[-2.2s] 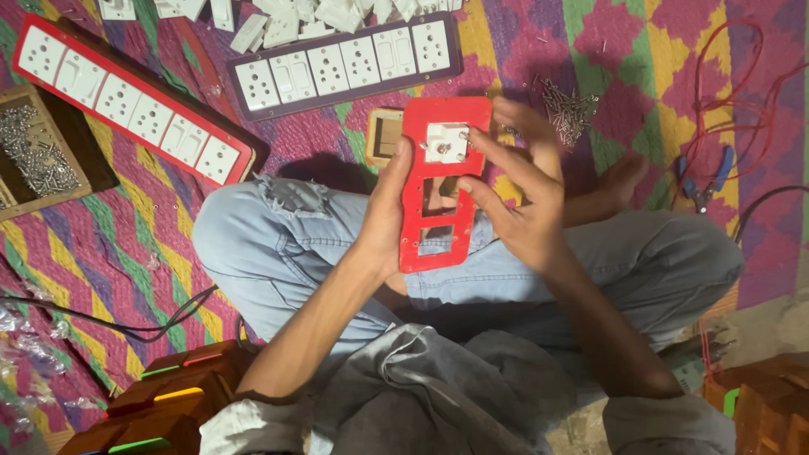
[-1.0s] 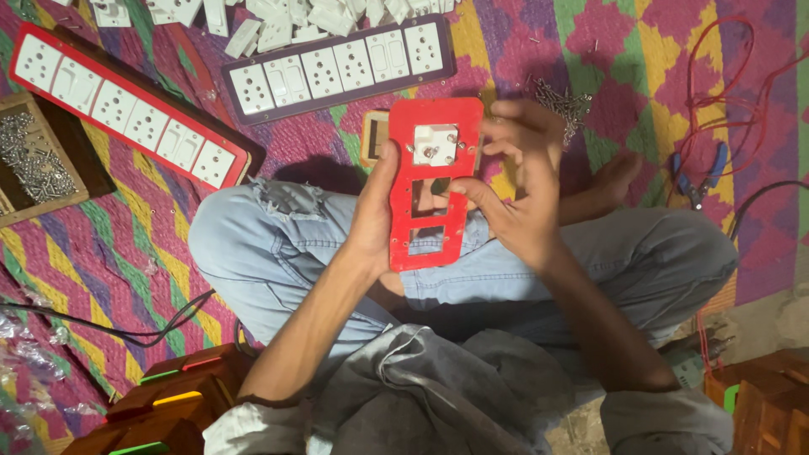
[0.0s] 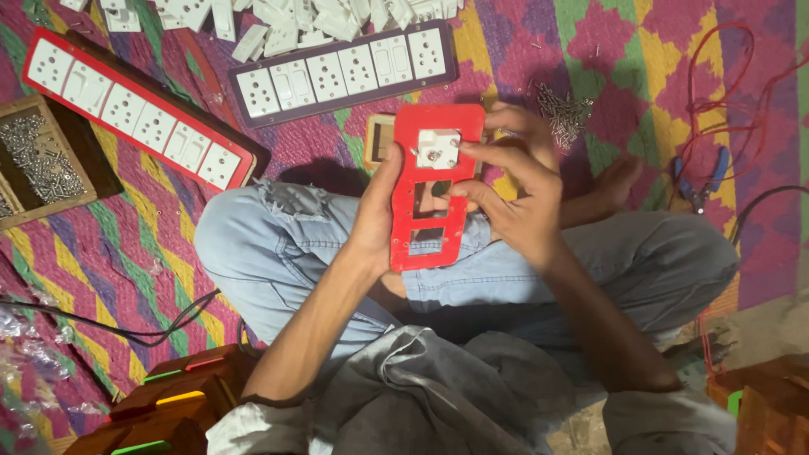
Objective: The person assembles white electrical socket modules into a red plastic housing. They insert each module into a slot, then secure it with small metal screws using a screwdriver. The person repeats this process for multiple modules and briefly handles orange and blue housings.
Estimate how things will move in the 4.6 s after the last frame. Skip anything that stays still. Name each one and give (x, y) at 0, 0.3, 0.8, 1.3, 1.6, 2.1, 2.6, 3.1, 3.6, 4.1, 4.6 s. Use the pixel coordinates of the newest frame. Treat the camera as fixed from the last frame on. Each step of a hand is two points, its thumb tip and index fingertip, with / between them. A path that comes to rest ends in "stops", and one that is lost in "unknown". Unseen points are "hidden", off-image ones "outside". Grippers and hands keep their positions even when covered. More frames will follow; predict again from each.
red plastic faceplate with a white socket: (434, 187) (435, 187) (413, 176) (465, 133) (489, 181) (448, 156) (439, 138) (447, 147) stops
white switch module: hidden hidden hidden hidden hidden hidden hidden (466, 151) (454, 161) (443, 154) (445, 157)
left hand: (387, 146)/(450, 147) (386, 147)/(452, 148) (347, 140)/(397, 108) (414, 167)/(388, 102) (465, 196)/(457, 159) (438, 170)/(438, 151) (417, 148)/(422, 135) (425, 149)/(427, 147) (456, 173)/(440, 150) (445, 163)/(426, 141) (448, 167)/(428, 149)
right hand: (452, 191)/(468, 154) (453, 192)/(474, 149) (441, 265)/(447, 178) (544, 128)/(553, 107) (551, 117)/(555, 108) outside outside (477, 152)/(483, 136) (459, 152)/(466, 144) (622, 54)/(614, 51) (559, 97)/(577, 89)

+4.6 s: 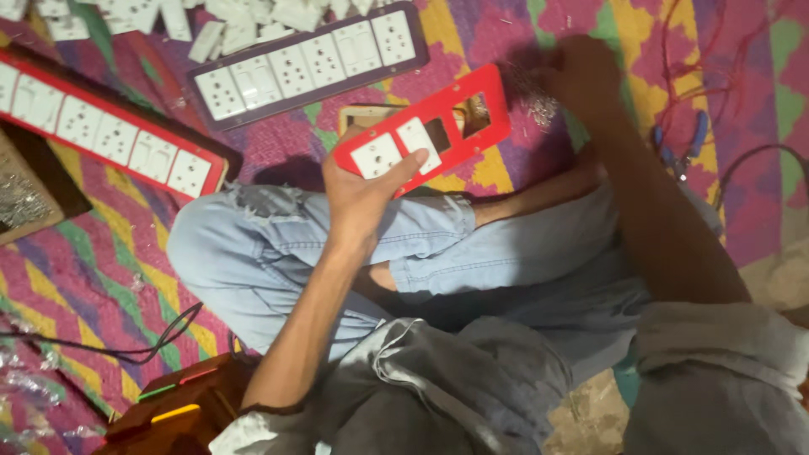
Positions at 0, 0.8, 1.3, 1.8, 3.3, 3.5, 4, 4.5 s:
red plastic faceplate with a white socket: (425, 134) (429, 139) (431, 139) (428, 140) (457, 133) (465, 131) (473, 142) (331, 78)
white switch module: (418, 145) (422, 149) (427, 147) (426, 148) (443, 139) (451, 135) (452, 152) (344, 109)
left hand: (423, 155)/(400, 139) (426, 161)/(398, 155) (433, 158)/(400, 160) (433, 165)/(397, 160) (452, 189)/(409, 115) (456, 184)/(455, 122) (458, 197)/(445, 128) (317, 133)/(348, 105)
right hand: (534, 74)/(551, 64) (571, 16)/(566, 18) (445, 136)/(445, 134) (423, 150)/(438, 141) (510, 73)/(500, 91) (520, 65)/(508, 87) (553, 50)/(506, 88) (471, 103)/(477, 93)

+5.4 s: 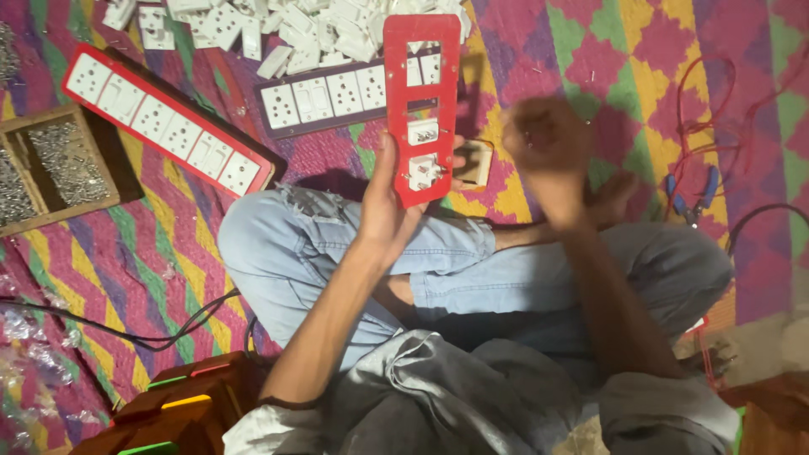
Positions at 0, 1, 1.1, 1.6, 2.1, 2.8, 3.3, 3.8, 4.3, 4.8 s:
red plastic faceplate with a white socket: (422, 109) (442, 119) (443, 119) (446, 121) (447, 121) (448, 119) (448, 119) (455, 117) stops
white switch module: (423, 131) (440, 142) (440, 142) (442, 145) (443, 145) (443, 145) (441, 144) (449, 146) stops
left hand: (379, 137)/(435, 121) (396, 141)/(448, 134) (395, 140)/(450, 133) (395, 140)/(452, 138) (399, 144)/(451, 137) (403, 150)/(447, 139) (403, 149)/(447, 138) (422, 160)/(445, 140) (430, 164)/(448, 145) (426, 160)/(451, 145)
right hand: (509, 121)/(517, 115) (463, 149)/(472, 133) (465, 150)/(472, 134) (461, 153)/(479, 142) (464, 153)/(479, 137) (461, 150)/(474, 141) (463, 147)/(470, 136) (463, 149)/(473, 140) (468, 149)/(472, 152) (468, 147)/(476, 143)

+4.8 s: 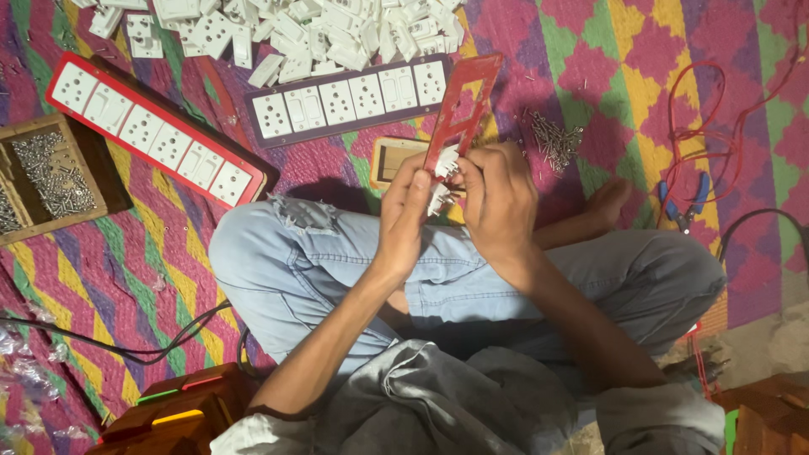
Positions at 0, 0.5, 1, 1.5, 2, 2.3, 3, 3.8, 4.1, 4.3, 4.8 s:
red plastic faceplate with a white socket: (455, 131) (446, 135) (435, 133) (433, 130) (441, 132) (445, 133) (457, 128) (454, 137) (453, 138) (454, 136) (477, 142)
white switch module: (447, 161) (439, 160) (432, 156) (429, 152) (435, 155) (439, 158) (450, 150) (448, 159) (447, 160) (450, 158) (466, 169)
left hand: (421, 173)/(446, 157) (409, 166)/(442, 150) (394, 164)/(439, 152) (395, 161)/(436, 148) (405, 166)/(439, 151) (407, 165)/(440, 147) (428, 165)/(447, 158) (423, 166)/(452, 163) (423, 166)/(450, 164) (429, 169)/(451, 162) (448, 181)/(463, 170)
right hand: (463, 161)/(471, 156) (459, 164)/(467, 153) (457, 166)/(464, 155) (464, 160)/(471, 158) (460, 167)/(468, 160) (457, 164)/(466, 160) (473, 167)/(467, 159) (479, 171)/(472, 160) (474, 156)/(472, 154) (479, 146)/(474, 148) (485, 144)/(482, 162)

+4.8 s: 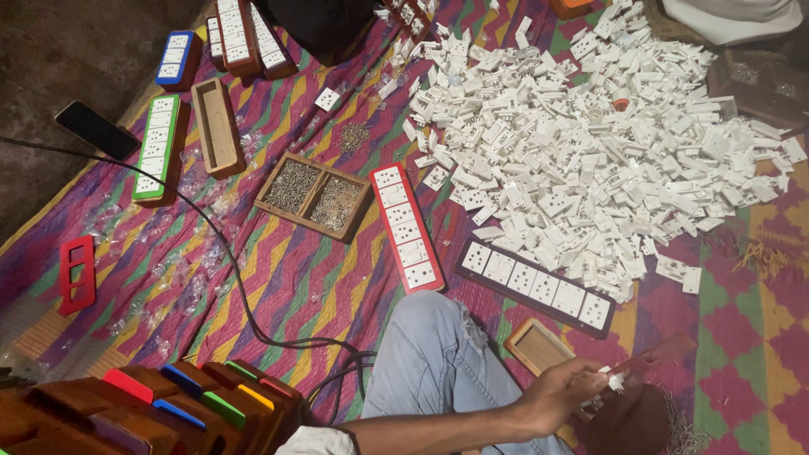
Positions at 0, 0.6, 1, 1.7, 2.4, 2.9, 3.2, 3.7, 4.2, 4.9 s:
red plastic faceplate with a white socket: (636, 368) (632, 364) (627, 356) (622, 348) (609, 345) (596, 329) (594, 322) (591, 323) (593, 323) (597, 327)
white switch module: (616, 380) (614, 377) (612, 372) (607, 365) (601, 357) (580, 344) (586, 336) (584, 334) (586, 336) (588, 340)
left hand: (600, 379)/(608, 382) (596, 371)/(609, 374) (593, 364)/(609, 371) (592, 360)/(607, 364) (587, 352)/(599, 357) (560, 339)/(573, 344) (565, 324)/(590, 333) (564, 323)/(587, 331) (565, 324)/(588, 332) (567, 326)/(593, 339)
right hand: (631, 377)/(616, 390) (629, 378)/(612, 382) (589, 383)/(609, 377) (606, 379)/(619, 367) (642, 373)/(642, 372) (687, 387)/(694, 381) (667, 394)/(672, 389) (638, 398)/(644, 391) (630, 399)/(637, 401) (648, 391)/(655, 391)

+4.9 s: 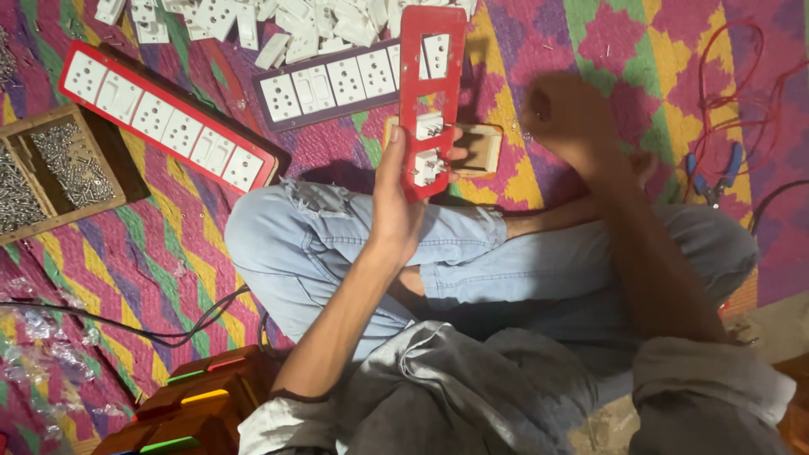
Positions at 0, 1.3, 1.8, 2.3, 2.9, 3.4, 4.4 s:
red plastic faceplate with a white socket: (430, 104) (446, 109) (454, 113) (458, 121) (461, 127) stops
white switch module: (430, 126) (442, 130) (450, 135) (454, 139) stops
left hand: (395, 131)/(437, 118) (410, 131)/(447, 126) (421, 143)/(443, 133) (427, 140)/(451, 140) (428, 142)/(454, 147) (433, 144)/(452, 145) (428, 146)/(458, 142)
right hand: (529, 114)/(536, 107) (478, 134)/(479, 125) (487, 144)/(481, 143) (488, 161)/(475, 158) (485, 148)/(486, 143) (494, 145)/(478, 143) (480, 147)/(482, 139)

